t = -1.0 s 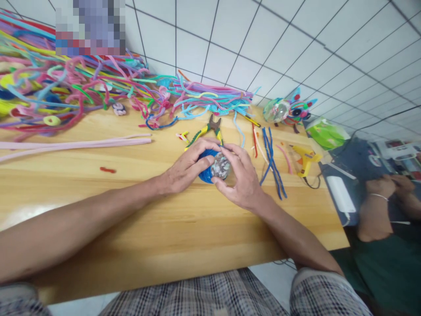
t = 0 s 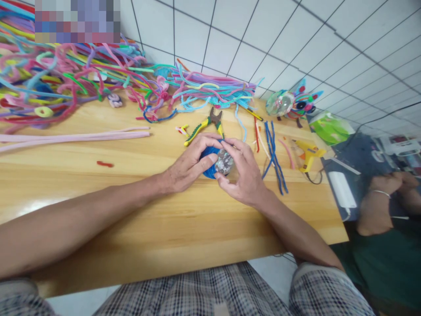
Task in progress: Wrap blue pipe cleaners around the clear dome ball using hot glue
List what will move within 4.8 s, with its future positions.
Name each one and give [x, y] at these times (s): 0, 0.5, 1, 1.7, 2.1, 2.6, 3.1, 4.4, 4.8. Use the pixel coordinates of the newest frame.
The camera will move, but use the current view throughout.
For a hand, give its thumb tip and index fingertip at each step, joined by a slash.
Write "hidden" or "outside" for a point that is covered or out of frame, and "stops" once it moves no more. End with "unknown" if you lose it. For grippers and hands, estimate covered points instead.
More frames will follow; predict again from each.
left hand: [216, 158]/[222, 148] [218, 167]/[223, 149] stops

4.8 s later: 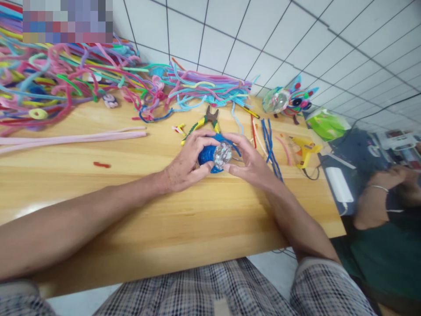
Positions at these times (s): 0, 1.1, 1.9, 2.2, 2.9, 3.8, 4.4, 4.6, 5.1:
right hand: [220, 167]/[220, 136] [223, 167]/[219, 137] [240, 146]/[232, 144] [231, 155]/[223, 138] [230, 156]/[221, 142] [226, 159]/[219, 141] stops

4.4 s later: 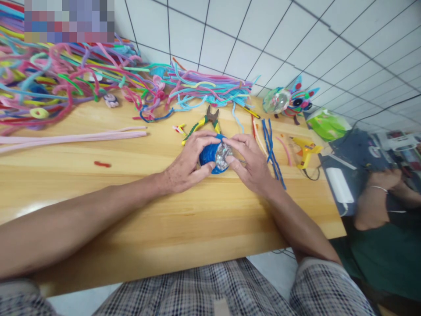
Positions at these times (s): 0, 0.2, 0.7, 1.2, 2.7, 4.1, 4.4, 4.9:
right hand: [226, 158]/[219, 141] [226, 158]/[219, 140] [225, 158]/[219, 140] [224, 159]/[218, 141] [219, 169]/[217, 139] stops

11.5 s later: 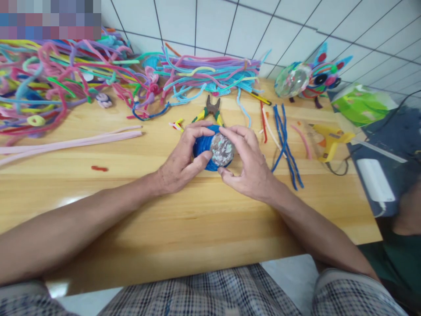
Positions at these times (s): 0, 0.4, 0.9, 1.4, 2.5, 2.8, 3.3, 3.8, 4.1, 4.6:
left hand: [211, 158]/[214, 135] [212, 158]/[214, 135] [209, 155]/[215, 136] [210, 155]/[214, 133] [210, 158]/[217, 131] [210, 159]/[222, 134] [208, 151]/[218, 137] [208, 149]/[221, 131] [208, 152]/[222, 133] [213, 157]/[220, 134]

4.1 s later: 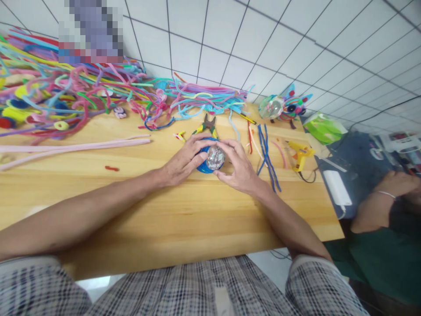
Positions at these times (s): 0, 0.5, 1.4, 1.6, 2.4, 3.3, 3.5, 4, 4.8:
left hand: [206, 158]/[217, 144] [209, 163]/[215, 145] [208, 163]/[214, 141] [209, 164]/[212, 137] [208, 150]/[211, 135] [205, 156]/[205, 140] [206, 157]/[205, 140] [213, 155]/[212, 135] [214, 161]/[210, 144]
right hand: [215, 171]/[213, 143] [216, 169]/[213, 141] [216, 168]/[215, 142] [216, 168]/[215, 142] [219, 167]/[211, 145] [216, 166]/[211, 145] [221, 159]/[213, 149] [225, 148]/[223, 147] [219, 155]/[222, 154]

